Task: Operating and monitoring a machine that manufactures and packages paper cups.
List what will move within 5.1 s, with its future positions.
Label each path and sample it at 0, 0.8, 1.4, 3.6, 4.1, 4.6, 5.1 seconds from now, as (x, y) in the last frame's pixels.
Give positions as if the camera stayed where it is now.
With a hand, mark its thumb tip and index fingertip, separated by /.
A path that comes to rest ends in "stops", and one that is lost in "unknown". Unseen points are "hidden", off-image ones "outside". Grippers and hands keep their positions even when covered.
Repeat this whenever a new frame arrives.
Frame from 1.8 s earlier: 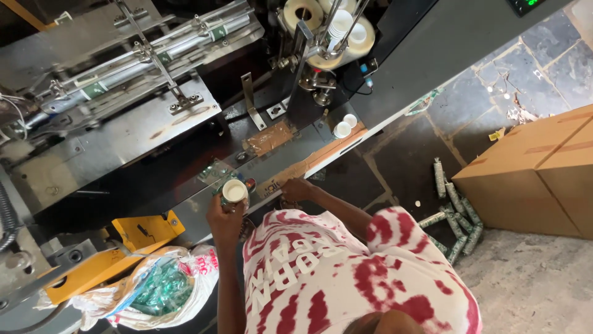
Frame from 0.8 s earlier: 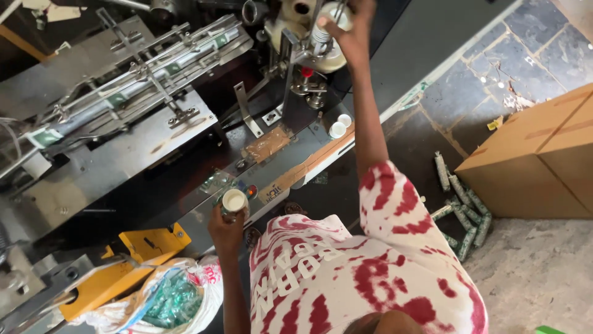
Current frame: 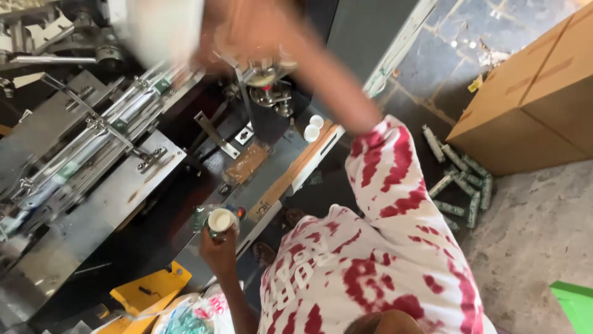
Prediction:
long stack of paper cups in a plastic sleeve: (221, 222) (207, 222) (200, 221) (193, 232) (201, 218) (217, 206) (246, 211)
left hand: (232, 228)/(216, 221) (223, 228)/(210, 220) (193, 247)/(183, 238) (223, 215)/(217, 200) (197, 225)/(173, 217) (223, 228)/(201, 217) (261, 242)/(262, 226)
right hand: (204, 87)/(178, 44) (216, 228)/(200, 226) (218, 210)/(217, 206) (208, 68)/(198, 58) (214, 204)/(213, 206) (226, 188)/(224, 179) (229, 187)/(230, 182)

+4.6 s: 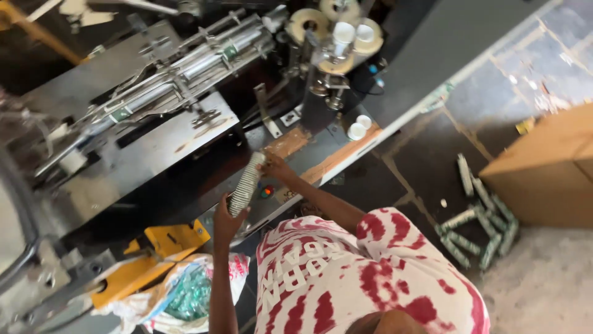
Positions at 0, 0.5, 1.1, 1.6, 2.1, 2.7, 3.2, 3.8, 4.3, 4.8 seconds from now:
long stack of paper cups in a plastic sleeve: (246, 185) (274, 199) (265, 204) (271, 206) (247, 179) (243, 177) (251, 154) (257, 165) (266, 191) (263, 195)
short stack of white paper cups: (342, 37) (342, 37) (342, 37) (347, 32) (346, 30) (351, 27) (306, 85) (251, 156) hidden hidden
left hand: (248, 208)/(231, 191) (280, 231)/(283, 216) (254, 188)/(264, 181) (262, 204)/(276, 193) (263, 183)/(258, 180) (259, 180)/(251, 170) (266, 170)/(256, 159) (274, 174)/(267, 159) (282, 193)/(276, 176) (275, 201)/(269, 192)
right hand: (259, 170)/(259, 161) (266, 172)/(267, 167) (284, 139)/(279, 135) (335, 43)/(351, 12) (335, 43)/(350, 17) (340, 42)/(356, 11) unknown

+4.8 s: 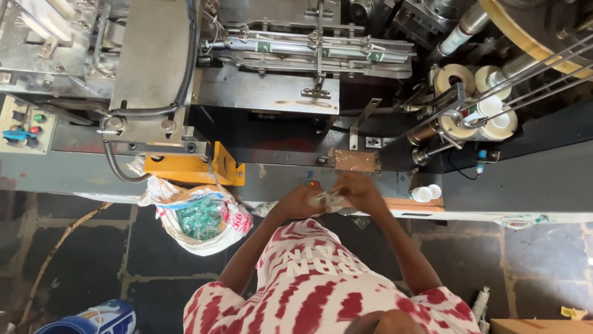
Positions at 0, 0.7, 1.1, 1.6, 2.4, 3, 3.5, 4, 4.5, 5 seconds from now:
long stack of paper cups in a plastic sleeve: (320, 200) (343, 203) (308, 228) (321, 212) (327, 211) (365, 242) hidden hidden hidden hidden
left hand: (326, 212)/(324, 201) (329, 201)/(325, 200) (326, 214)/(328, 210) (320, 205)/(317, 207) (327, 205)/(332, 199) (354, 205)/(357, 204) (321, 271)/(400, 282) outside outside/(46, 325) (110, 303)/(111, 307)
right hand: (333, 202)/(329, 193) (342, 208)/(340, 197) (341, 202)/(338, 199) (327, 204)/(325, 207) (337, 203)/(338, 194) (372, 251)/(377, 250) (328, 227)/(328, 218) (254, 261)/(247, 257) (118, 304)/(112, 300) (14, 293)/(18, 294)

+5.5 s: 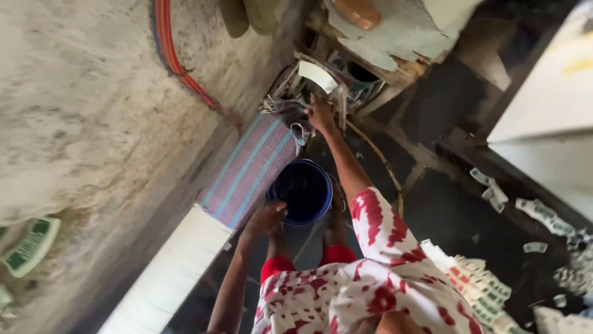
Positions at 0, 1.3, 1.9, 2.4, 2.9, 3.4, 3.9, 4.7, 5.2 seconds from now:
striped checked cloth: (250, 167) (200, 127) (226, 164) (226, 164) hidden hidden hidden hidden hidden
stack of curved paper cup blanks: hidden (255, 87) (313, 129) (437, 242) (475, 292) (435, 291) (451, 271) stops
small stack of curved paper cup blanks: hidden hidden hidden hidden hidden hidden hidden (443, 293) (426, 291)
left hand: (284, 211)/(285, 204) (212, 101)/(213, 98) (299, 107)/(302, 92) (436, 229)/(451, 200) (465, 291)/(521, 281) (413, 276)/(450, 275) (458, 258)/(461, 248) (430, 284)/(447, 283) (415, 278)/(424, 280)
right hand: (307, 105)/(309, 91) (252, 104)/(265, 65) (319, 146)/(331, 105) (437, 247)/(460, 248) (444, 296)/(495, 300) (421, 300)/(459, 302) (460, 292)/(466, 297) (423, 298)/(446, 299) (416, 299)/(426, 298)

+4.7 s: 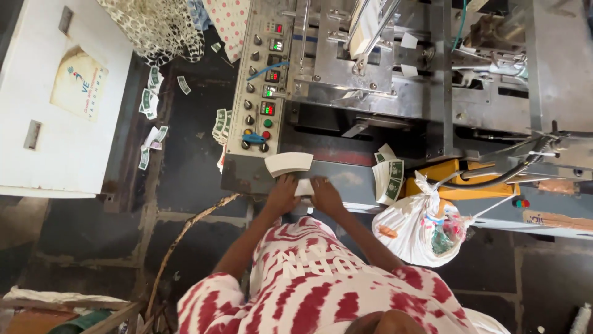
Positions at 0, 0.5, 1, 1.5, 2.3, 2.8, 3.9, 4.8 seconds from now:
small stack of curved paper cup blanks: (304, 187) (306, 194) (347, 169) (339, 172) stops
left hand: (298, 196)/(296, 180) (298, 198)/(299, 190) (342, 170)/(340, 161) (275, 166)/(276, 155) (298, 195)/(300, 183) (301, 194)/(302, 189) (281, 166)/(282, 153) (303, 197)/(304, 183)
right hand: (313, 196)/(312, 177) (316, 198)/(314, 189) (349, 172)/(352, 164) (294, 169)/(292, 156) (315, 199)/(312, 181) (313, 200)/(315, 188) (297, 167)/(291, 152) (321, 200)/(321, 183)

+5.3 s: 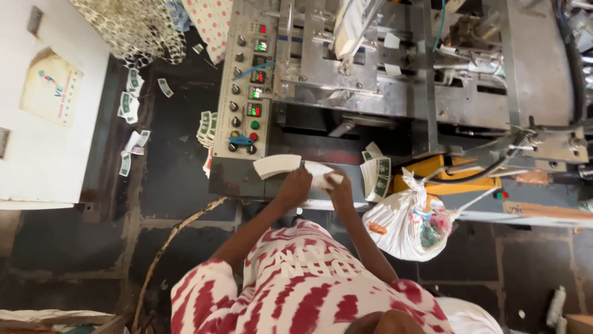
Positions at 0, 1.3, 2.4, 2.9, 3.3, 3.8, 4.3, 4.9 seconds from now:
stack of curved paper cup blanks: (276, 165) (280, 156) (262, 159) (262, 159) (262, 159) (252, 172) (258, 166) (258, 166)
small stack of curved paper cup blanks: (320, 174) (337, 170) (318, 164) (315, 165) (310, 165) stops
left hand: (308, 188)/(306, 178) (276, 166)/(272, 152) (311, 161)/(307, 153) (303, 167)/(308, 154) (298, 171)/(306, 152) (247, 179)/(246, 168) (270, 200)/(264, 183) (268, 200)/(272, 183)
right hand: (323, 179)/(332, 170) (292, 163)/(286, 149) (329, 163)/(335, 158) (320, 182)/(321, 157) (318, 173)/(319, 154) (261, 178)/(256, 168) (279, 197)/(276, 181) (288, 199)/(286, 181)

